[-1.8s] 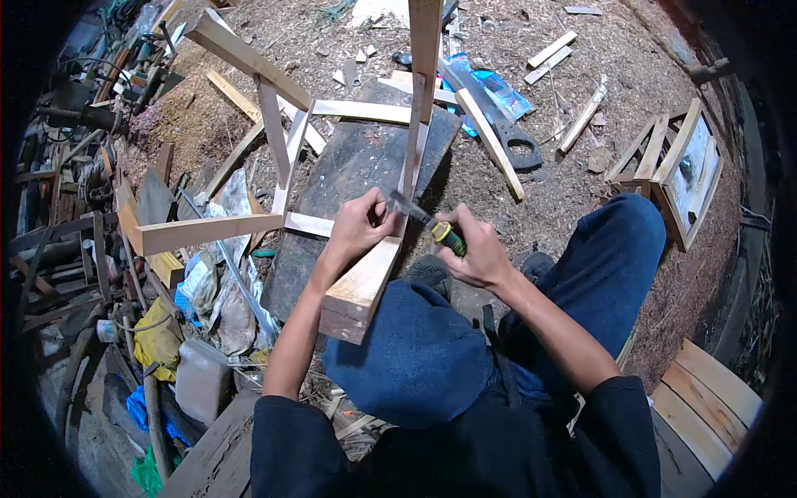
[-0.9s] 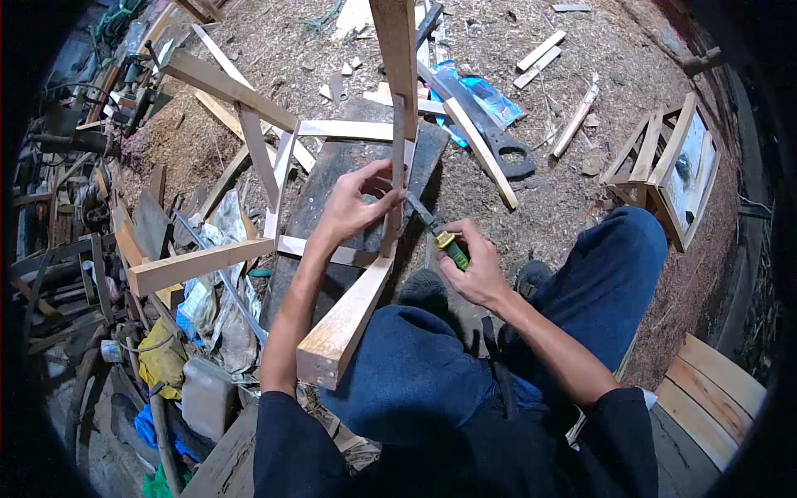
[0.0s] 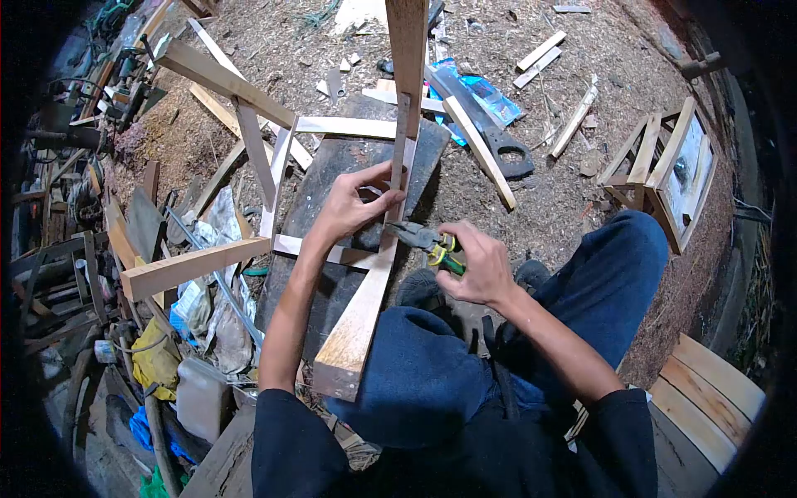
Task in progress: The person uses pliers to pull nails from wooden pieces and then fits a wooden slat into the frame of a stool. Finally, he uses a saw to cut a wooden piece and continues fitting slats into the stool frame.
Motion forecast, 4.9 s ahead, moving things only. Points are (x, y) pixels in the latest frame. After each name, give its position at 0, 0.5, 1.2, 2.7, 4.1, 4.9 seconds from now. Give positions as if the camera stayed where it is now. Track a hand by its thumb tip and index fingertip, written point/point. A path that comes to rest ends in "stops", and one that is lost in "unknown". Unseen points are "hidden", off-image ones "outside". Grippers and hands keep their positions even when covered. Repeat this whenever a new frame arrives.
pliers with green and yellow handles: (436, 247) (422, 249) (413, 255) (417, 251) (441, 242) (441, 222)
left hand: (399, 196)/(401, 165) (397, 197)/(400, 178) (396, 200)/(398, 184) stops
right hand: (444, 268)/(444, 226) (431, 263)/(428, 229) (421, 266)/(428, 236) (420, 262)/(433, 233) (455, 263)/(438, 235) (452, 227)/(439, 240)

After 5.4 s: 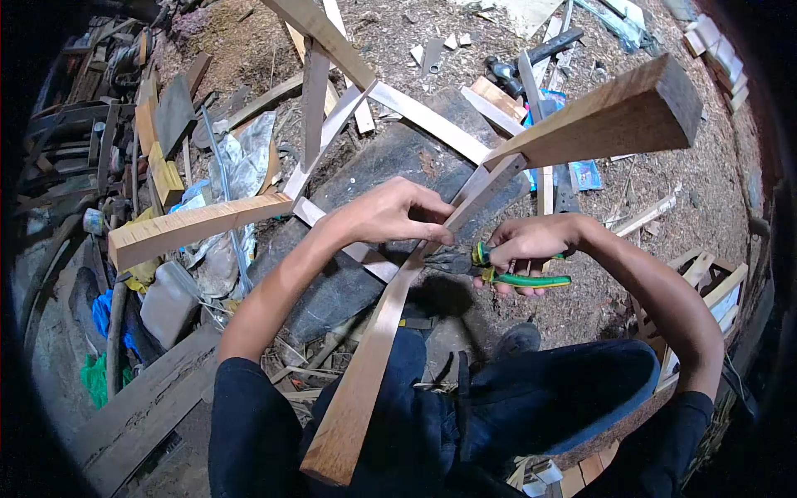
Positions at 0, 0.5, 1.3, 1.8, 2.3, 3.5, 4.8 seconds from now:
pliers with green and yellow handles: (483, 264) (476, 264) (481, 283) (452, 299) (460, 301) (453, 298) (450, 273)
right hand: (486, 267)/(487, 284) (464, 288)/(497, 277) (495, 300)/(484, 272) (442, 309)/(455, 285) (440, 303)/(465, 284) (453, 315)/(466, 284) (454, 296)/(477, 279)

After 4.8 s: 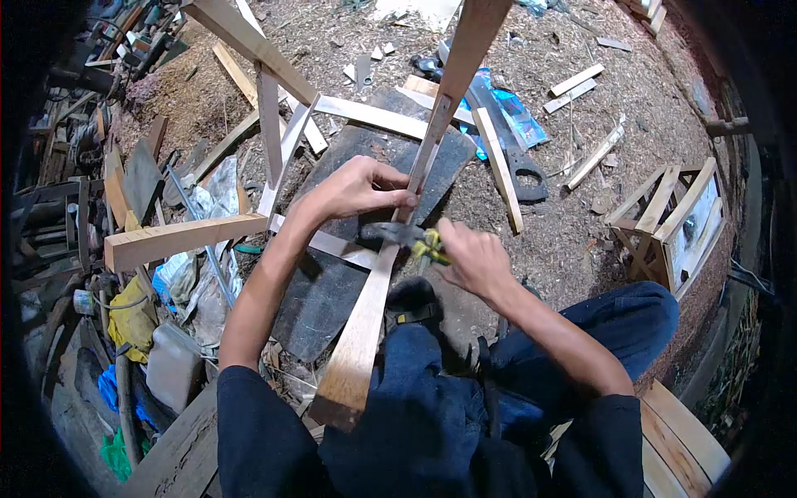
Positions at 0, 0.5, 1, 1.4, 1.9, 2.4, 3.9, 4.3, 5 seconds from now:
pliers with green and yellow handles: (426, 243) (428, 261) (437, 259) (446, 250) (444, 241) (430, 243) (426, 241) (446, 234) (441, 239)
right hand: (437, 265)/(452, 240) (431, 273)/(450, 251) (431, 273)/(446, 247) (427, 264)/(447, 243) (434, 257)/(457, 239) (418, 261)/(442, 240) (444, 256)/(454, 234) (451, 252)/(468, 229) (441, 256)/(454, 232)

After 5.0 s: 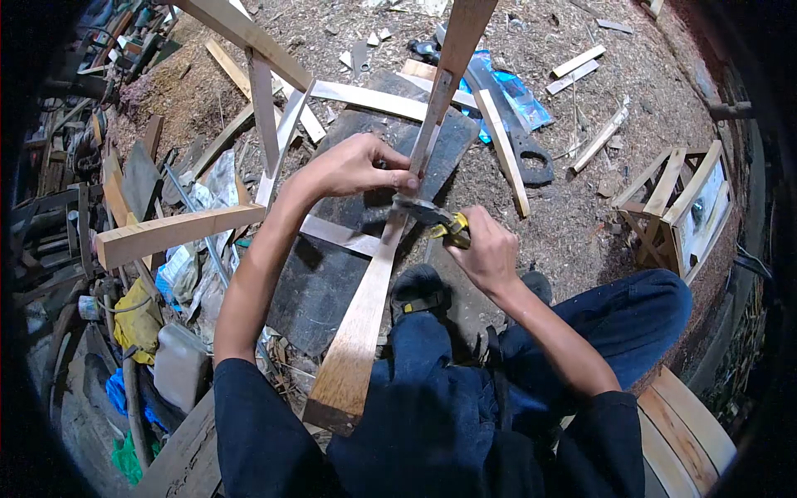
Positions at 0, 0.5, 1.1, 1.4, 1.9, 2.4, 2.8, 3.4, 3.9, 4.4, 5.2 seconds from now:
pliers with green and yellow handles: (446, 224) (443, 227) (444, 225) (441, 224) (438, 221) (437, 227) (426, 229) (446, 218) (430, 232) (443, 223) (423, 238)
left hand: (407, 187)/(405, 177) (407, 184)/(403, 178) (410, 186)/(403, 179) (408, 186)/(404, 180) (405, 186)/(404, 175) (405, 185)/(404, 174) (411, 189)/(408, 177) (406, 184)/(401, 180) (407, 187)/(408, 178) (420, 171)/(425, 153) (420, 176)/(423, 159)

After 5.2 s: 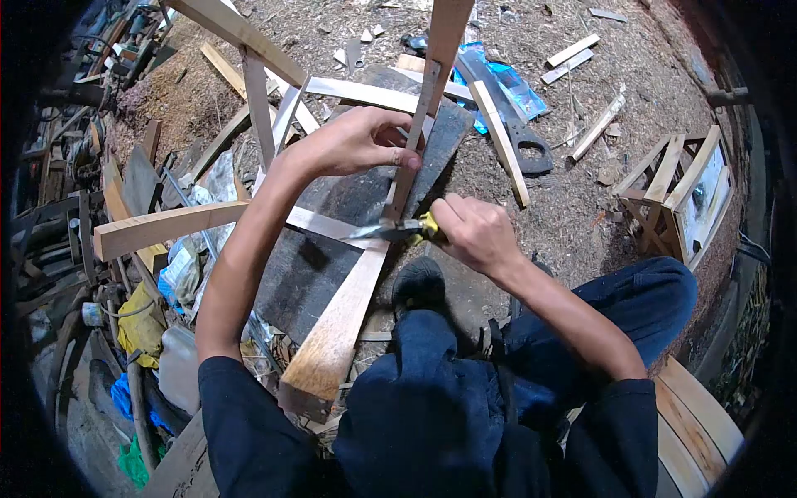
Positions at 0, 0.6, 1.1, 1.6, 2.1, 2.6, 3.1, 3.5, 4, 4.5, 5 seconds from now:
pliers with green and yellow handles: (421, 228) (438, 207) (443, 200) (428, 214) (427, 198) (430, 210) (442, 211) (425, 220) (438, 204) (439, 160) (428, 154)
left hand: (414, 165)/(417, 149) (415, 165)/(417, 147) (414, 164)/(415, 146) (415, 163)/(414, 147) (413, 160)/(415, 145) (412, 162)/(411, 146) (414, 161)/(415, 145) (413, 162)/(416, 147) (412, 161)/(416, 147) (416, 152)/(421, 137) (411, 144)/(420, 131)
right hand: (437, 223)/(445, 212) (450, 219)/(461, 200) (454, 223)/(472, 197) (444, 241)/(463, 215) (439, 221)/(460, 199) (432, 235)/(456, 200) (437, 231)/(458, 208) (431, 237)/(452, 214) (434, 224)/(459, 205) (412, 178)/(430, 170) (407, 183)/(418, 174)

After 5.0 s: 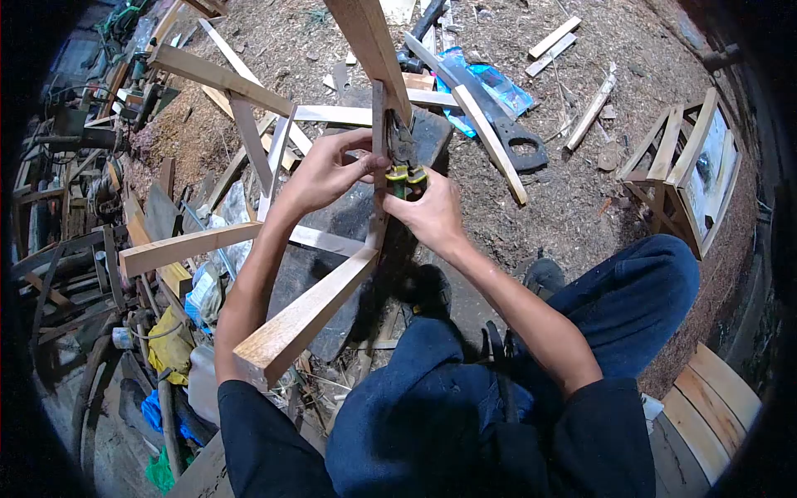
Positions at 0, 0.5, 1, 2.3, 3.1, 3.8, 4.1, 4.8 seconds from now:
pliers with green and yellow handles: (402, 167) (416, 172) (407, 175) (684, 124) (727, 216) (722, 203) (725, 206) (730, 169)
unfinished wooden stool frame: (313, 184) (310, 183) (310, 183) (302, 163) stops
left hand: (380, 161)/(389, 147) (368, 189)/(370, 166) (375, 204)/(377, 187) (596, 167)/(576, 148) (720, 197)/(721, 192) (706, 186)/(706, 178) (706, 190)/(706, 183) (703, 165)/(703, 154)
right hand: (384, 197)/(397, 186) (396, 201)/(415, 189) (390, 201)/(404, 189) (684, 169)/(684, 146) (720, 218)/(722, 223) (715, 205)/(717, 210) (718, 205)/(718, 209) (720, 172)/(719, 172)

